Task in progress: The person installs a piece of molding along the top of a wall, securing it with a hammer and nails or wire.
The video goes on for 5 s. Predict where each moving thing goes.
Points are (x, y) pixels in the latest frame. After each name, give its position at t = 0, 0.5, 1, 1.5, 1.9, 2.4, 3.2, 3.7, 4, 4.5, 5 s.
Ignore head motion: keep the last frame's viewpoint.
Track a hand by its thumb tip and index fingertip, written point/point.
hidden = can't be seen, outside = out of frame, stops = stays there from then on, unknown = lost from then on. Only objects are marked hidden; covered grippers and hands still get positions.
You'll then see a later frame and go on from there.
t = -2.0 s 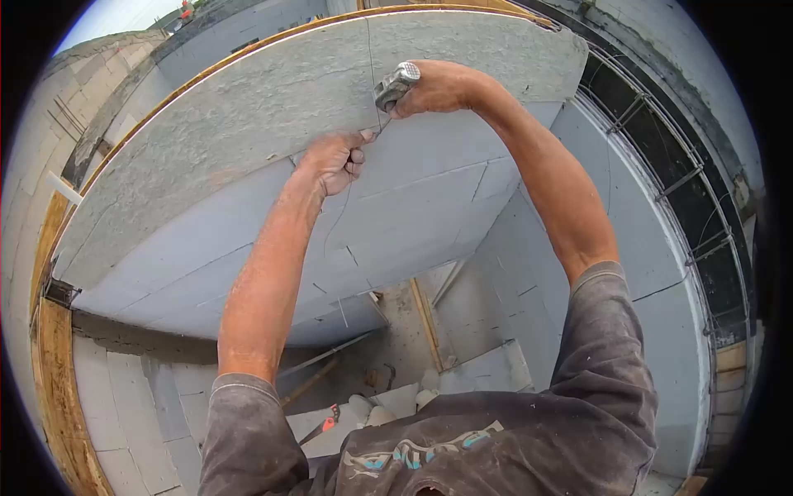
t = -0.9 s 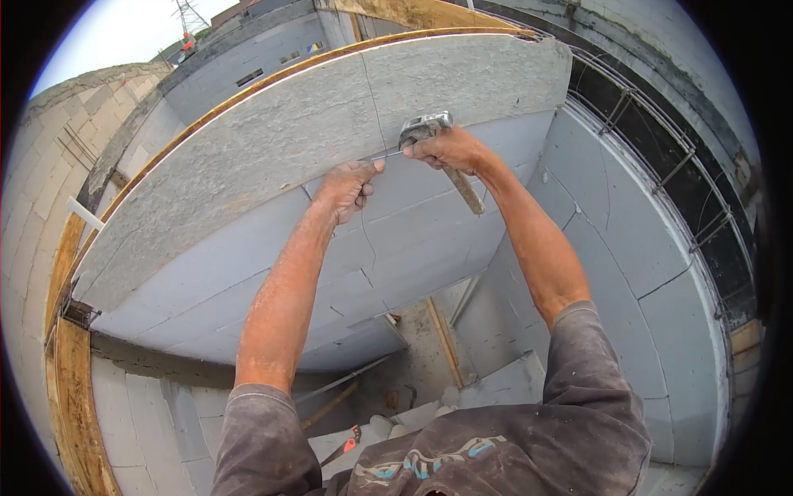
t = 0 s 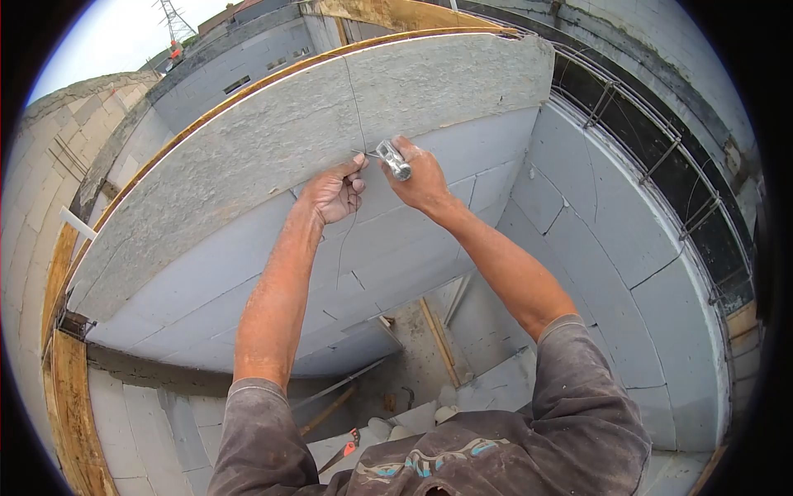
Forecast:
claw hammer with wooden handle: (399, 164) (394, 196) (382, 218) (386, 218) (395, 225) (392, 231) (436, 374) (432, 208) (435, 202) (427, 217) (420, 200)
right hand: (391, 165)/(389, 148) (371, 168)/(376, 168) (365, 191)/(373, 197) (373, 179)/(379, 188) (375, 193)/(377, 201) (370, 196)/(376, 209) (431, 395)/(436, 402) (409, 254)/(426, 256) (420, 242)/(429, 234) (401, 254)/(401, 244) (387, 235)/(398, 236)

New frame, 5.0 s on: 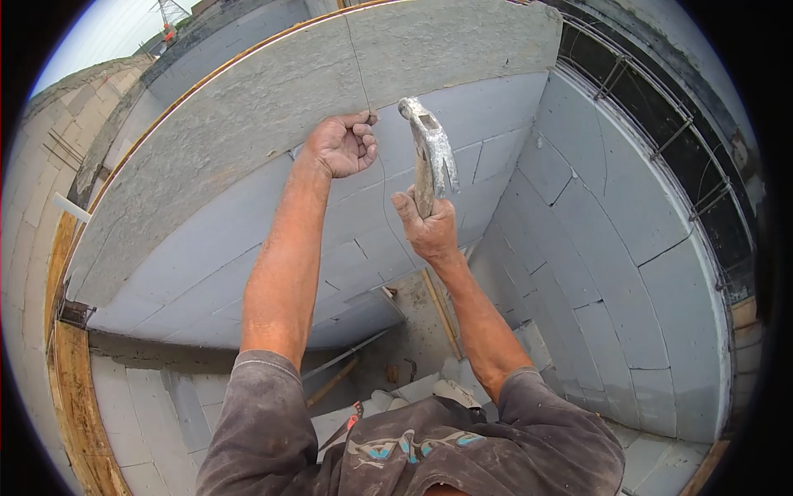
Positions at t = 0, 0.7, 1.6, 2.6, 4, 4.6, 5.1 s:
claw hammer with wooden handle: (426, 161) (389, 75) (340, 106) (427, 113) (410, 140) (429, 138) (452, 123)
thin tie wire: (375, 136) (370, 130) (363, 104) (365, 110) (364, 118) stops
left hand: (365, 111)/(372, 117) (379, 129)/(369, 128) (366, 121)/(359, 120) (372, 113)/(362, 114) (367, 131)/(366, 115) (366, 130)/(364, 119) (369, 141)/(364, 137)
right hand: (392, 197)/(403, 199) (378, 108)/(386, 107) (365, 122)/(376, 112) (427, 157)/(440, 152) (417, 172)/(430, 172) (426, 172)/(440, 176) (425, 166)/(434, 166)

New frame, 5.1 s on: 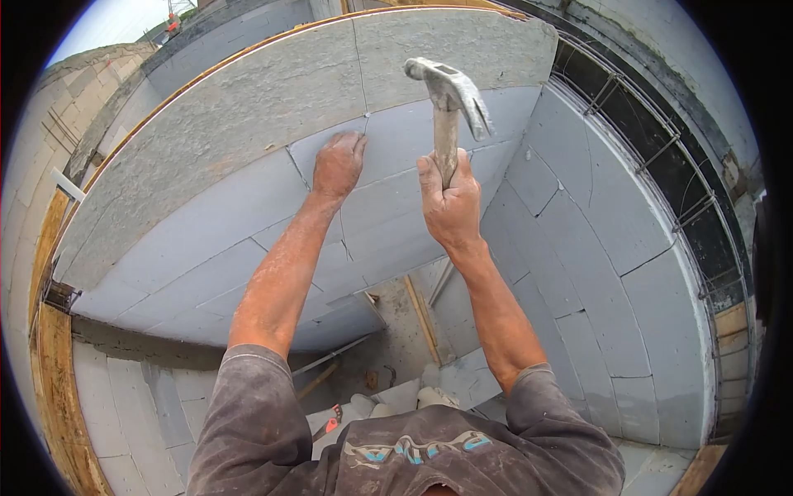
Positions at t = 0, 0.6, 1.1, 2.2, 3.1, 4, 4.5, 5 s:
claw hammer with wooden handle: (446, 128) (398, 152) (415, 144) (396, 151) (503, 298) (517, 11) (552, 8) (601, 50)
left hand: (365, 142)/(360, 138) (365, 144)/(360, 143) (366, 147)/(359, 147) (369, 145)/(361, 145) (397, 39)/(369, 12) (394, 57)/(368, 20) stops
right hand: (418, 166)/(427, 168) (404, 182)/(417, 178) (405, 178)/(418, 175) (402, 172)/(412, 168) (498, 307)/(501, 307) (497, 4)/(509, 17) (545, 21)/(554, 17) (582, 38)/(583, 48)

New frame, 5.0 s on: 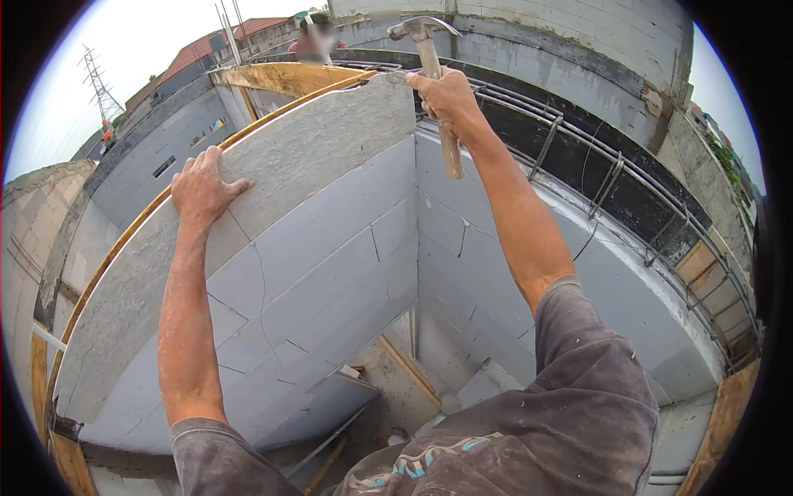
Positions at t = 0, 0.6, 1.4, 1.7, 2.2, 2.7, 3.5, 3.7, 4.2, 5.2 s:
claw hammer with wooden handle: (435, 81) (391, 208) (371, 222) (376, 222) (388, 225) (402, 218) (380, 218) (383, 221) hidden hidden
thin tie wire: hidden (353, 174) (337, 185) (344, 184) (349, 182) (359, 171) (365, 169) (375, 167) hidden hidden
left hand: (250, 186)/(219, 158) (324, 116)/(286, 109) (328, 123)/(288, 117) (324, 124)/(283, 114) (218, 174)/(187, 186) (223, 173)/(189, 183) (217, 165)/(191, 186) (211, 164)/(189, 185) (208, 167)/(188, 182) (209, 175)/(191, 193)
right hand: (410, 81)/(418, 89) (373, 203)/(374, 207) (353, 214)/(355, 222) (360, 214)/(362, 223) (371, 216)/(374, 224) (384, 213)/(389, 217) (364, 209)/(367, 215) (366, 209)/(375, 217) (324, 226)/(335, 232) (369, 235)/(377, 242)

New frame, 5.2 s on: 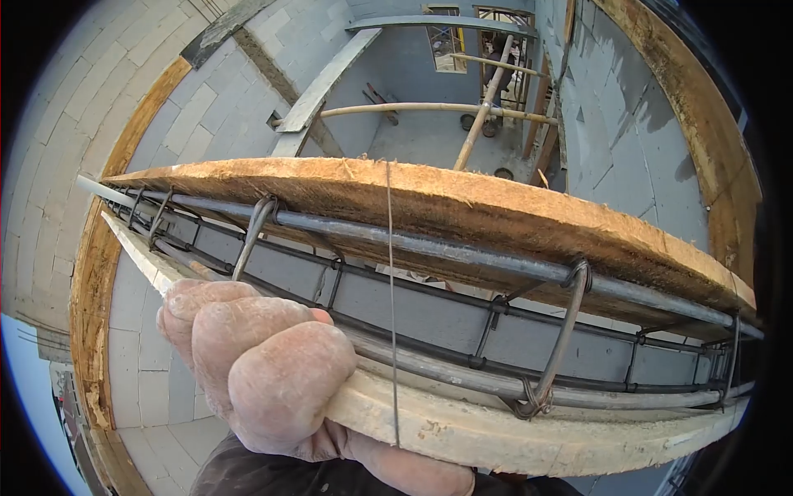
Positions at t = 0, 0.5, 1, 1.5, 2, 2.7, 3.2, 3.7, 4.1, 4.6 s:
claw hammer with wooden handle: hidden hidden hidden (584, 402) (584, 398) (585, 389) (585, 386) (580, 409) (598, 409) (602, 385)
thin tie wire: hidden hidden hidden (617, 468) (613, 466) (622, 449) (625, 443) (617, 471) (626, 466) (634, 423)
left hand: (419, 411)/(327, 356) (413, 378)/(321, 362) (442, 429)/(330, 357) (499, 438)/(371, 324) (464, 436)/(354, 307) (481, 441)/(350, 314) outside/(348, 335) (691, 437)/(739, 373) (697, 433)/(743, 357) unknown
right hand: (562, 385)/(560, 383) (565, 399)/(564, 396) (578, 393)/(575, 388) (594, 384)/(586, 378) (597, 380)/(579, 377) (597, 371)/(581, 364) (592, 375)/(576, 368) (585, 399)/(571, 394) (597, 406)/(592, 395) (599, 382)/(599, 370)

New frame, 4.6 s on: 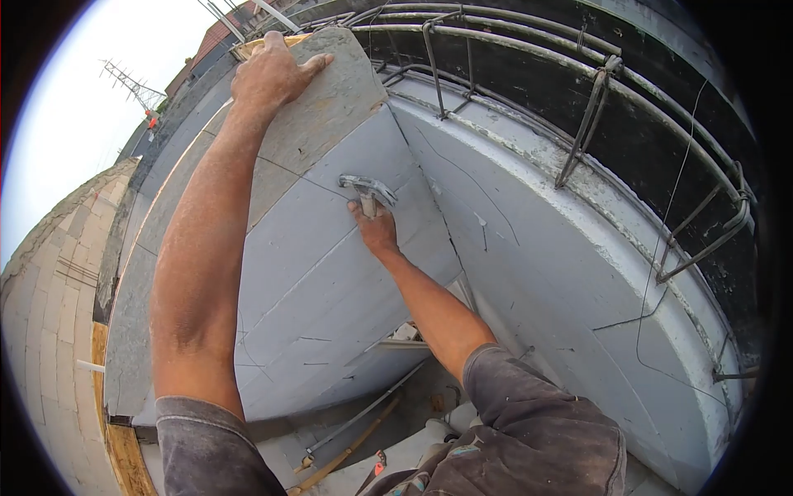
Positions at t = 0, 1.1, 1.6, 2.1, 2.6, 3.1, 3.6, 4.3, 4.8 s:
claw hammer with wooden handle: (369, 203) (370, 202) (374, 203) (375, 210) (375, 209) (404, 235) (374, 400) (223, 320) (217, 327)
thin tie wire: (149, 252) (149, 252) (149, 252) (149, 252) (149, 252) (149, 252) (149, 252) (149, 252) (192, 310)
thin tie wire: (304, 177) (305, 181) (320, 186) (310, 175) (312, 169) (326, 166) (328, 158) stops
left hand: (325, 60)/(281, 47) (333, 69)/(288, 63) (331, 71)/(286, 56) (159, 190)/(135, 190) (155, 252)/(142, 254) (158, 249)/(137, 242) (141, 267)/(131, 261) stops
right hand: (349, 204)/(359, 203) (348, 203)/(358, 203) (350, 204)/(360, 210) (350, 202)/(365, 214) (350, 201)/(364, 210) (380, 222)/(399, 222) (358, 383)/(366, 392) (207, 321)/(219, 304) (202, 317)/(208, 317)

